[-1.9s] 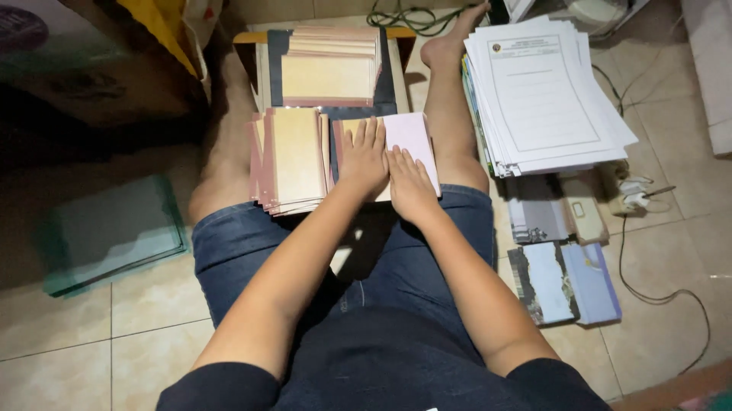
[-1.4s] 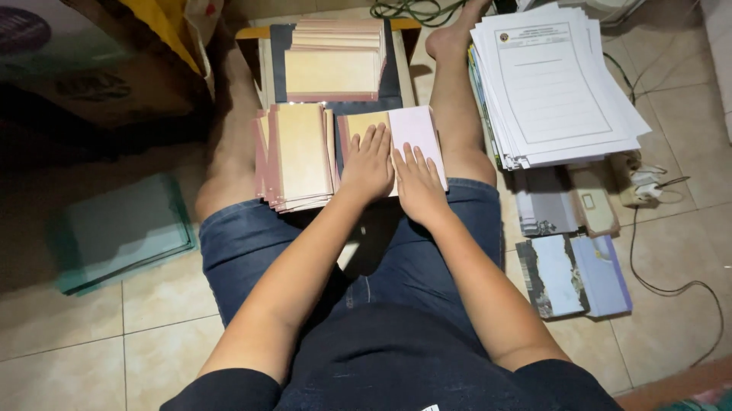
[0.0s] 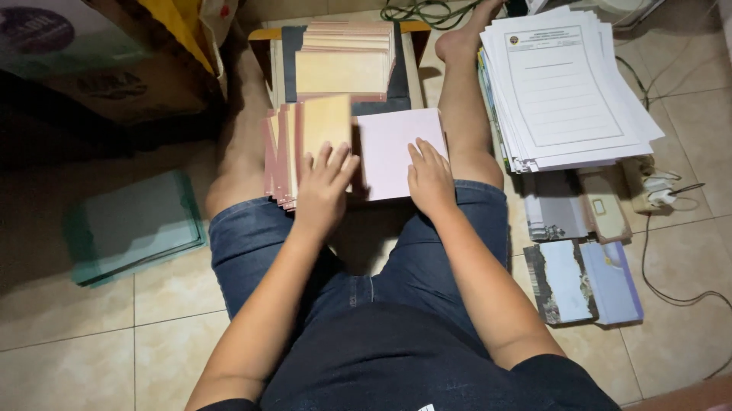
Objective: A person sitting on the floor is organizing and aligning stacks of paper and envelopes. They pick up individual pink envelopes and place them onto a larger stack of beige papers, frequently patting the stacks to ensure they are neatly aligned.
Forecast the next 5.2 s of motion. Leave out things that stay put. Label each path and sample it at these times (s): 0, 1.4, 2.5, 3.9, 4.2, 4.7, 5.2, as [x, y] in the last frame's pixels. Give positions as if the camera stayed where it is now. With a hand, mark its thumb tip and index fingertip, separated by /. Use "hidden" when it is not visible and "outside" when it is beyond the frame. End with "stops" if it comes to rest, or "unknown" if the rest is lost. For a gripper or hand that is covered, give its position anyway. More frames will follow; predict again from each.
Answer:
folding card, beige outside and pink inside: [324, 139] [304, 146] stops
folding card, beige outside and pink inside: [398, 153] [406, 150] [396, 141] [377, 142] [376, 146] [379, 144] [370, 144]
left hand: [341, 181]/[361, 158] [411, 150]/[408, 140] [386, 152]/[383, 127] [392, 148]/[390, 123] [392, 153]/[389, 127] [395, 148]/[391, 124] [392, 131]/[392, 109]
right hand: [413, 166]/[410, 145] [413, 167]/[418, 144] [393, 177]/[396, 149] [412, 174]/[401, 147] [408, 144]/[402, 119] [410, 147]/[406, 123] [405, 168]/[400, 144]

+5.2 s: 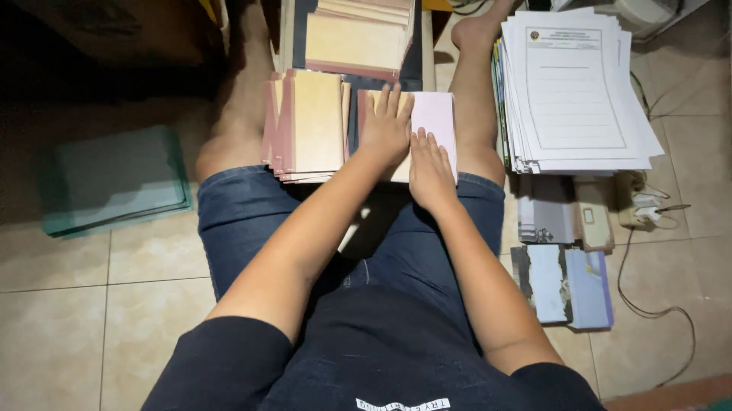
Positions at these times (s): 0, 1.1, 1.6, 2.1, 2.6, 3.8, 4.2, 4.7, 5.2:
folding card, beige outside and pink inside: [384, 130] [386, 128] [386, 127] [384, 127] [385, 127] [364, 127] [320, 121] stops
left hand: [410, 120]/[412, 97] [406, 139]/[405, 114] [405, 137]/[403, 112] [402, 137]/[401, 112] [403, 138]/[403, 113] [381, 174]/[401, 156] [339, 173]/[354, 148] [418, 156]/[424, 132] [412, 151]/[415, 126]
right hand: [418, 159]/[416, 134] [419, 153]/[417, 126] [414, 146]/[409, 120] [415, 127]/[409, 102] [416, 138]/[412, 112] [423, 160]/[420, 138] [425, 160]/[422, 138] [423, 161]/[423, 145] [437, 152]/[455, 131]

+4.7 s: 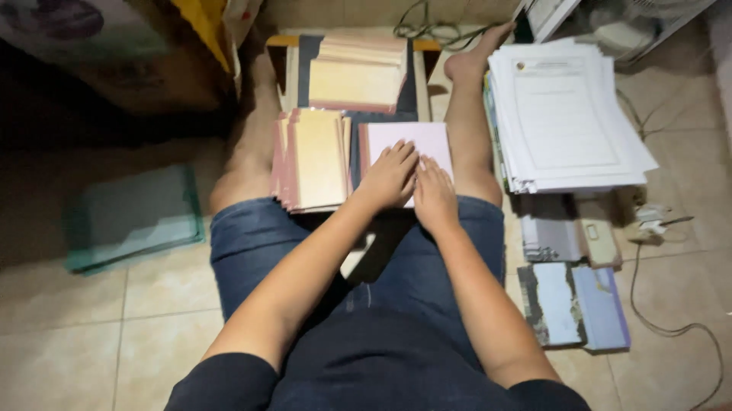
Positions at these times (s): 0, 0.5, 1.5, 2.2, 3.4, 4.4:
folding card, beige outside and pink inside: [406, 160] [402, 154] [392, 147] [378, 149] [382, 158] [376, 151]
left hand: [413, 175]/[417, 152] [407, 170]/[408, 146] [392, 152]/[397, 132] [394, 148]/[400, 120] [400, 148]/[404, 121] [397, 163]/[397, 139]
right hand: [419, 179]/[417, 164] [432, 170]/[447, 149] [409, 178]/[407, 164] [413, 189]/[402, 164] [416, 189]/[411, 163] [408, 149]/[402, 127]

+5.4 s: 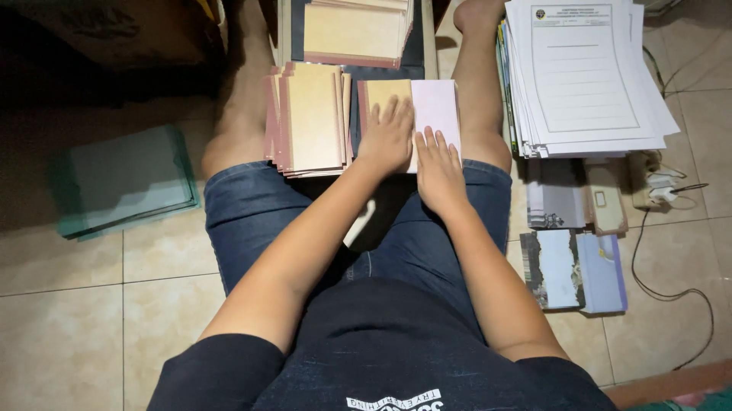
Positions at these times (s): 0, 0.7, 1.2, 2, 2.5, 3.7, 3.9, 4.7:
folding card, beige outside and pink inside: [385, 121] [353, 115] [324, 117] stops
left hand: [407, 135]/[412, 108] [372, 163]/[392, 145] [422, 214]/[419, 207] [433, 187]/[425, 197] [413, 205]/[422, 207] [417, 203]/[422, 205] [423, 208]/[426, 209] [423, 199]/[420, 201]
right hand: [424, 160]/[420, 135] [423, 155]/[426, 137] [459, 140]/[461, 125] [506, 149]/[501, 150] [550, 155]/[507, 148] [564, 163]/[514, 150] stops

